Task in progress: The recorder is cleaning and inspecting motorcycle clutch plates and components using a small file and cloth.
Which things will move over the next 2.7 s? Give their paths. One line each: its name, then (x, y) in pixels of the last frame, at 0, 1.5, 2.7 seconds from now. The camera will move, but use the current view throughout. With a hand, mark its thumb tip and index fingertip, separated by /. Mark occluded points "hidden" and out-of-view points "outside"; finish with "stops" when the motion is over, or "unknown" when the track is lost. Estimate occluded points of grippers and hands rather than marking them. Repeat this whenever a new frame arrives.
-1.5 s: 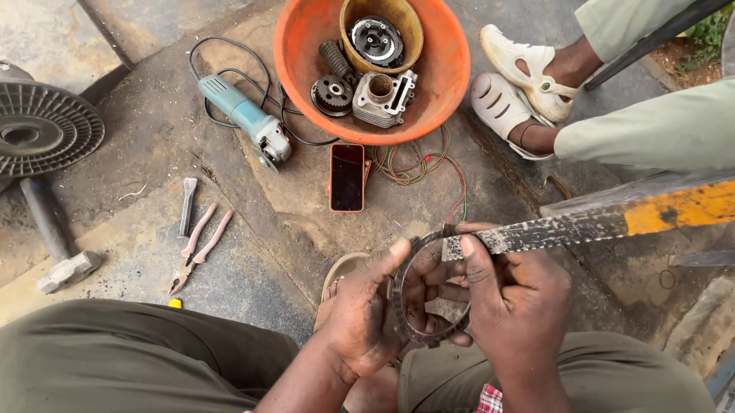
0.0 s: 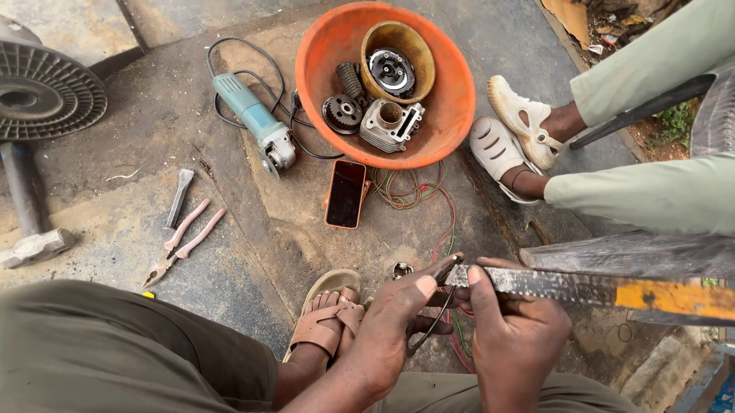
toothed clutch plate ring: (434, 304) (419, 319) (368, 253)
orange and black hacksaw blade: (603, 291) (585, 257) (575, 271)
left hand: (426, 281)/(459, 269) (388, 244)/(450, 284) (300, 222)/(389, 194)
right hand: (474, 269)/(479, 262) (430, 279)/(433, 267) (473, 281)/(468, 270)

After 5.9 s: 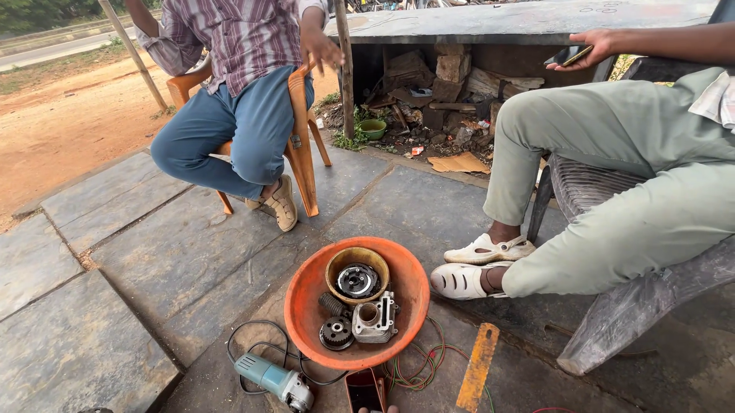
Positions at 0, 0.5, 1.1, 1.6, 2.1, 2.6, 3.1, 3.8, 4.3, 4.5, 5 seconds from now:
orange and black hacksaw blade: hidden hidden (521, 395) outside outside outside outside outside outside outside outside

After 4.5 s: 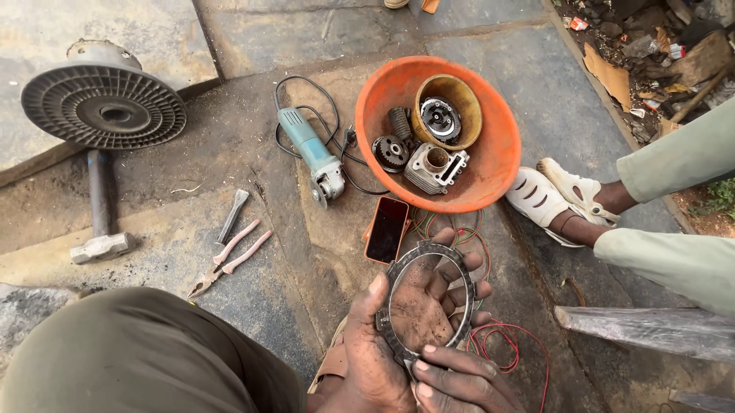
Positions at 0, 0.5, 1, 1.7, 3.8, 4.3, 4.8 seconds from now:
left hand: (377, 276)/(450, 237) (387, 291)/(454, 240) (381, 285)/(437, 240) (387, 287)/(449, 238) unknown
right hand: (419, 390)/(421, 380) (419, 408)/(419, 391) outside/(411, 385) (420, 411)/(421, 395) unknown

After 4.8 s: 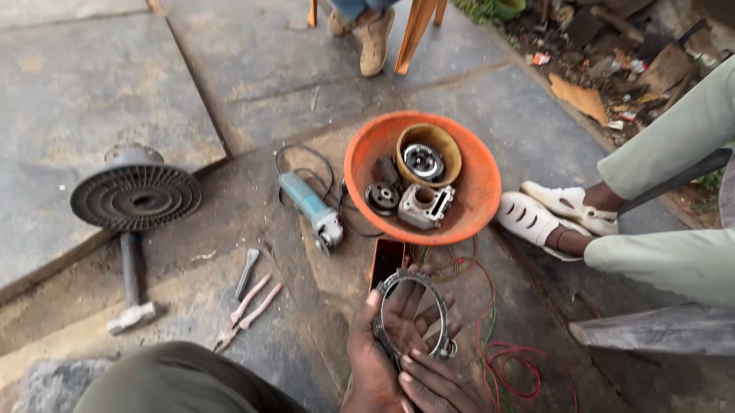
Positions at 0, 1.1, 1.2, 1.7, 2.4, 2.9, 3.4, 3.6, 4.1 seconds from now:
orange and black hacksaw blade: hidden hidden hidden (395, 384) (406, 394) (401, 385) (400, 389) (400, 385) (395, 394)
left hand: (371, 296)/(418, 273) (371, 297)/(427, 263) (370, 297)/(426, 263) (364, 295)/(421, 262) (370, 297)/(428, 263) (368, 300)/(420, 261) (365, 302)/(416, 263) (363, 304)/(416, 265) (357, 303)/(411, 264)
right hand: (401, 405)/(404, 386) outside/(411, 395) outside/(405, 396) outside/(400, 395) outside/(415, 402) outside/(405, 395) outside/(405, 401) stops

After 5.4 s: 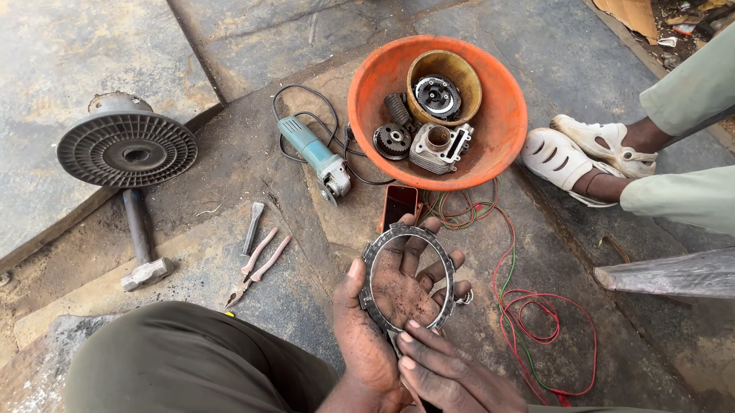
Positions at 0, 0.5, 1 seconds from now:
orange and black hacksaw blade: (425, 402) (411, 359) (402, 346)
right hand: (415, 392)/(402, 363) (428, 401)/(423, 368) (412, 389)/(410, 364)

